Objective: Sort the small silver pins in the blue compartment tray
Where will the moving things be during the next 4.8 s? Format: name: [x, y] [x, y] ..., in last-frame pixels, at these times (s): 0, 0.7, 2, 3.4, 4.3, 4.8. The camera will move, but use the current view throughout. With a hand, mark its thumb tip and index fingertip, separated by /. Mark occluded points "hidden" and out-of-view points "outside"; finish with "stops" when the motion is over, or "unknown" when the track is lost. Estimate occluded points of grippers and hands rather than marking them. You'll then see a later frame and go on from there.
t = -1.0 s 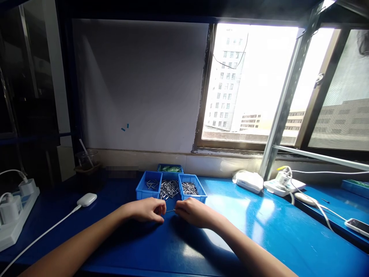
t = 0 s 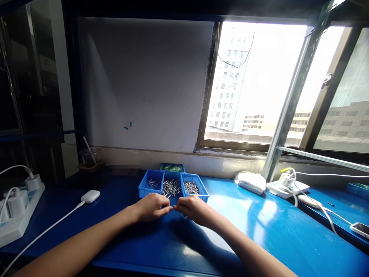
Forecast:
left hand: [171, 209]/[165, 213] [169, 213]/[160, 218] [172, 211]/[173, 210] [168, 209]/[166, 213] stops

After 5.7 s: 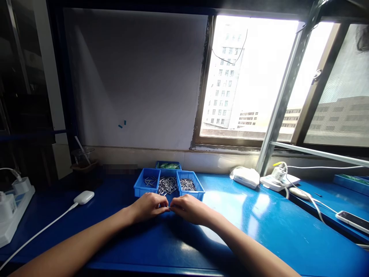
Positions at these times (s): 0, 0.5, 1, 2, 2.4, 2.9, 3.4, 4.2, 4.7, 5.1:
small silver pin: [170, 208] [171, 204] [170, 204] [170, 203] [172, 201] [172, 201] [169, 202] hidden hidden hidden
left hand: [168, 210]/[167, 210] [168, 203]/[161, 208] [169, 203]/[164, 207] [165, 203]/[162, 207] [166, 203]/[166, 205] [164, 202]/[165, 205] [164, 201]/[161, 206] [166, 206]/[166, 194] [163, 204]/[162, 204] [165, 212]/[162, 214]
right hand: [171, 208]/[171, 212] [173, 206]/[178, 213] [171, 210]/[171, 215] [177, 206]/[179, 212] [178, 202]/[180, 210] [175, 201]/[178, 209] [183, 208]/[174, 215] [177, 209]/[169, 200] [178, 210]/[167, 204] [174, 214]/[166, 207]

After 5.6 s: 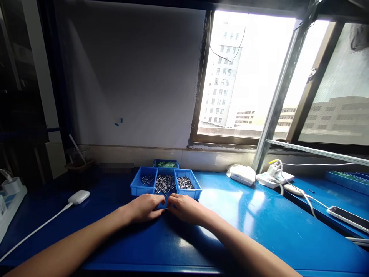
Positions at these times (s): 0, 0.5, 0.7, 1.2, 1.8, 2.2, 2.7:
left hand: [162, 211]/[162, 210] [164, 206]/[161, 210] [163, 206]/[165, 206] [161, 208]/[162, 212] [167, 202]/[167, 204] [167, 202]/[166, 207] [165, 198]/[163, 203]
right hand: [171, 207]/[168, 210] [170, 206]/[172, 210] [169, 205]/[172, 211] [169, 204]/[171, 210] [168, 204]/[169, 209] [168, 205]/[167, 201] [169, 207]/[174, 215]

